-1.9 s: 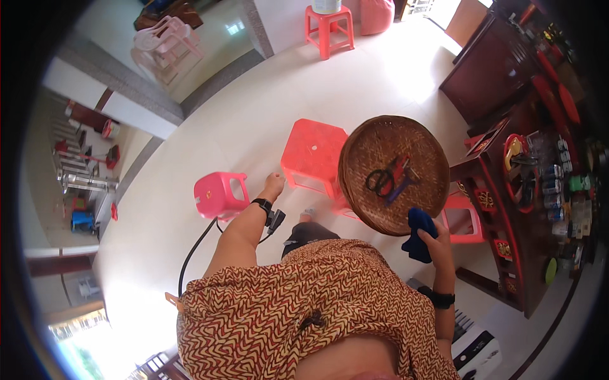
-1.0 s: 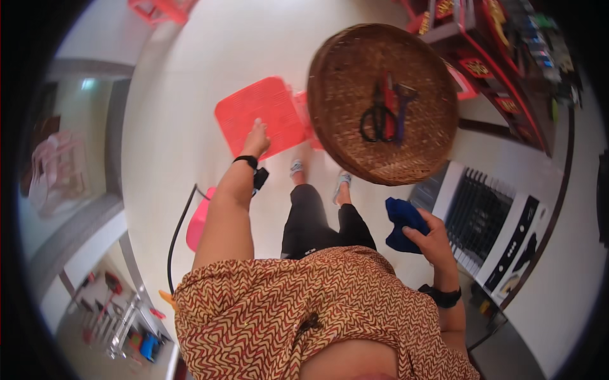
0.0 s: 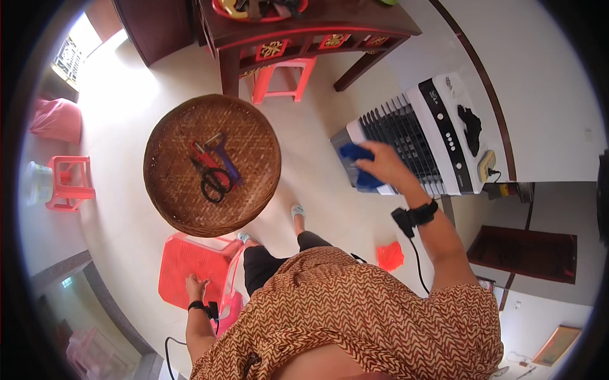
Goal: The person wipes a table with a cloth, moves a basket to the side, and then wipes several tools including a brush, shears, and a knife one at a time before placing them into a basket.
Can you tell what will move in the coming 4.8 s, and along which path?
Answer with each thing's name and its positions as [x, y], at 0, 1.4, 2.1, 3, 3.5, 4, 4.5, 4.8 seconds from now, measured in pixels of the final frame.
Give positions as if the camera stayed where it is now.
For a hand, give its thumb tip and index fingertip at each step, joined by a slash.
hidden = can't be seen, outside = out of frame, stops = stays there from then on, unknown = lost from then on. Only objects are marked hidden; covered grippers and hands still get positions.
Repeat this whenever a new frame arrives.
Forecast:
blue cloth: [361, 164] [428, 104] [431, 113] [439, 105] [400, 64] [376, 57] [375, 61] [368, 52]
red plastic stool: [198, 271] [250, 269] [288, 245] [306, 211] [306, 202] [300, 191] [300, 186] [310, 140]
left hand: [209, 281]/[197, 281] [266, 283]/[252, 286] [297, 262]/[281, 267] [313, 224]/[306, 232] [321, 210]/[313, 217] [324, 192]/[316, 199] [321, 191]/[319, 197] [293, 189]/[284, 197]
right hand: [359, 163]/[358, 149] [438, 96]/[432, 83] [439, 108]/[436, 92] [440, 95]/[437, 87] [401, 58]/[394, 52] [377, 51]/[368, 45] [377, 57]/[369, 52] [373, 49]/[363, 39]

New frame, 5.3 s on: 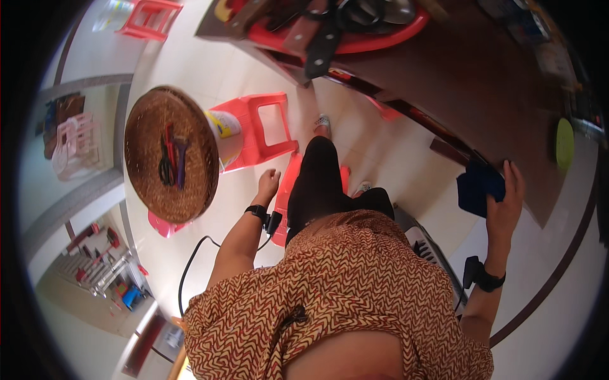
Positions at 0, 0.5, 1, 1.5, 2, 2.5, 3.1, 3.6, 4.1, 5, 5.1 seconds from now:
blue cloth: [478, 187] [477, 183] [477, 182] [479, 175] [472, 172] [469, 175] [356, 87] [398, 152] [395, 220] [385, 212] [386, 211]
red plastic stool: [384, 109] [389, 113] [394, 116] [398, 118] [388, 124] [394, 137] [360, 192] stops
red basket of utensils: [333, 21] [333, 21] [333, 21] [333, 21] [333, 21] [333, 21] outside [352, 57] [378, 148] [381, 168] [383, 165]
metal tongs: hidden hidden hidden hidden outside outside outside outside [350, 104] [367, 167] [370, 163]
yellow knife sharpener: [226, 9] [226, 9] [226, 9] [226, 9] [226, 9] [226, 9] [226, 9] [287, 9] [309, 101] [346, 160] [348, 157]
left hand: [281, 172]/[275, 169] [360, 103]/[351, 100] [370, 92]/[372, 95] [383, 86]/[385, 91] [376, 128]/[381, 134] [380, 129]/[385, 130] [304, 67]/[321, 63] [231, 36]/[278, 23] [292, 64]/[326, 61] [352, 128]/[365, 133] [354, 126]/[366, 131]
right hand: [495, 195]/[507, 161] [485, 193]/[506, 166] [483, 195]/[503, 168] [483, 188]/[506, 165] [484, 171]/[512, 157] [493, 170]/[515, 155] [365, 60]/[367, 20] [411, 132]/[426, 112] [409, 210]/[427, 202] [386, 215]/[395, 207] [386, 212]/[395, 204]

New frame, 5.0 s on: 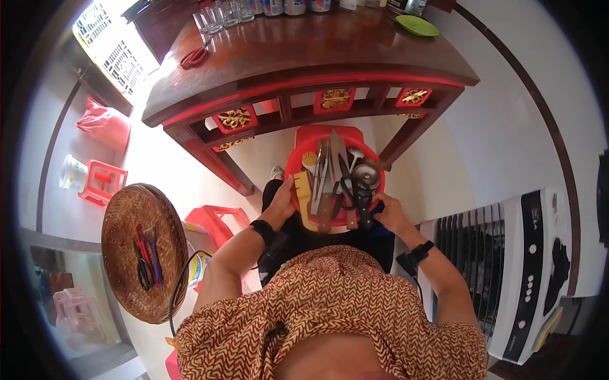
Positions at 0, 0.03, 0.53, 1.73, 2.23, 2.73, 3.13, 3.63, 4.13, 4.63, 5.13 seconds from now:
blue cloth: [373, 215] [374, 214] [367, 209] [360, 212] [353, 206] [375, 170] [348, 200] [369, 161] [365, 178] [389, 163] [360, 198]
red basket of utensils: [335, 180] [335, 179] [330, 171] [326, 156] stops
red-handled scissors: [196, 56] [196, 56] [196, 56] [205, 58] [216, 71] [295, 102] [343, 176] [332, 166] [353, 162] [341, 167] [350, 206]
metal tongs: [319, 179] [319, 177] [315, 169] [312, 153] stops
yellow knife sharpener: [304, 198] [304, 196] [302, 181] [300, 168] stops
left hand: [291, 173]/[304, 172] [292, 173]/[305, 171] [292, 164]/[301, 170] [216, 69]/[201, 65] [224, 80]/[210, 76] [282, 93]/[276, 93] [335, 162]/[333, 162] [319, 163]/[321, 167] [348, 189]/[347, 182] [333, 189]/[336, 192] [337, 200]/[338, 199]
right hand: [377, 216]/[376, 202] [375, 216]/[374, 202] [363, 197]/[362, 185] [366, 209]/[360, 194] [357, 197]/[354, 186] [387, 165]/[388, 150] [346, 207]/[347, 195] [363, 186]/[369, 162] [360, 168]/[363, 158] [384, 159]/[389, 152] [364, 210]/[360, 192]

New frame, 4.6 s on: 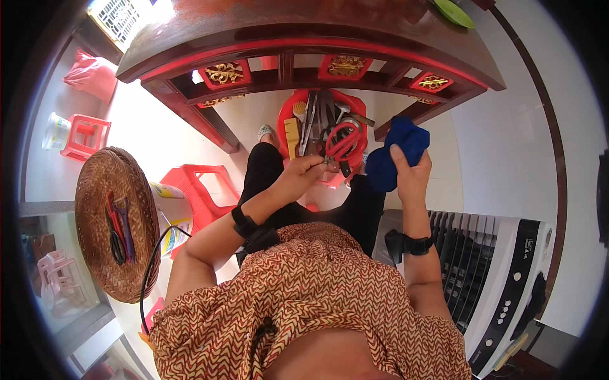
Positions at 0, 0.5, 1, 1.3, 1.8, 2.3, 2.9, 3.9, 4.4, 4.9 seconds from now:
blue cloth: [396, 152] [356, 182] [348, 185] [345, 182] [328, 183] [344, 186] [355, 184] [380, 162] [351, 151] [375, 155]
red-handled scissors: [341, 144] [343, 188] [325, 170] [203, 160] [126, 222] [130, 235] stops
metal tongs: [308, 123] [308, 123] [308, 123] [308, 123] [308, 123] [308, 123] [308, 123] [339, 137] [371, 132] [366, 162]
left hand: [328, 168]/[330, 171] [330, 181]/[331, 179] [321, 171]/[321, 173] [196, 166]/[202, 165] [125, 227]/[122, 230] [275, 161]/[270, 148] [309, 140]/[305, 134] [314, 155]/[316, 142] [342, 171]/[350, 158] [352, 182]/[352, 162]
right hand: [392, 147]/[399, 139] [357, 194]/[356, 175] [341, 182]/[344, 163] [342, 183]/[341, 166] [324, 189]/[323, 170] [340, 193]/[343, 173] [350, 194]/[354, 177] [403, 152]/[394, 147] [353, 151]/[383, 130] [394, 145]/[393, 133]

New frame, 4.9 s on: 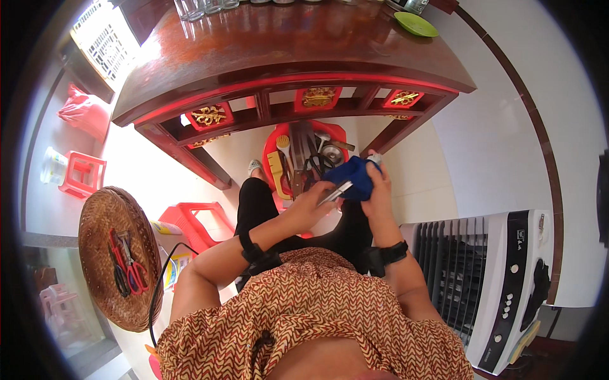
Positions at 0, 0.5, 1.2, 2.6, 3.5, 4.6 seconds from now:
blue cloth: [354, 178] [355, 180] [368, 173] [340, 206] [317, 199] [295, 221]
metal tongs: [344, 185] [345, 187] [346, 180] [329, 184] [296, 168] [108, 255]
left hand: [334, 206]/[332, 188] [334, 205]/[330, 179] [334, 203]/[332, 176] [338, 190]/[336, 185] [309, 179]/[310, 176] [106, 241]/[107, 242]
right hand: [370, 166]/[369, 154] [357, 176]/[359, 161] [369, 168]/[368, 157] [327, 216]/[327, 204] [309, 211]/[316, 164] [299, 232]/[280, 208]

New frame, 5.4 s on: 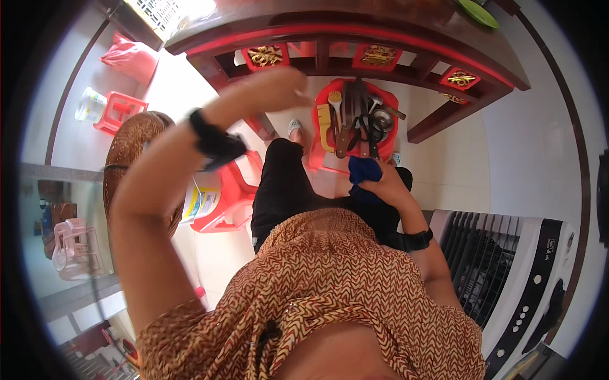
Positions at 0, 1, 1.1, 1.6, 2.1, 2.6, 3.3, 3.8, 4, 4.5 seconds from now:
blue cloth: [364, 175] [387, 164] [398, 145] [376, 136] [379, 148] [414, 133] [411, 138] [396, 159] [375, 168] [406, 148]
yellow knife sharpener: [324, 125] [318, 123] [323, 124] [359, 155] [363, 133] [379, 148] [375, 150] [368, 160] [370, 150] [375, 127]
left hand: [306, 105]/[297, 90] [298, 138]/[303, 140] [302, 144]/[307, 145] [345, 173]/[346, 178] [357, 166]/[355, 170] [371, 177]/[362, 166] [359, 165]/[362, 137] [359, 174]/[358, 158] [350, 174]/[348, 166] [358, 151]/[354, 133]
right hand: [362, 186]/[360, 168] [379, 167]/[382, 154] [386, 151]/[390, 137] [369, 145]/[379, 117] [379, 160]/[390, 113] [409, 124]/[410, 111] [401, 135]/[397, 124] [392, 169]/[388, 145] [374, 181]/[373, 158] [416, 128]/[407, 120]

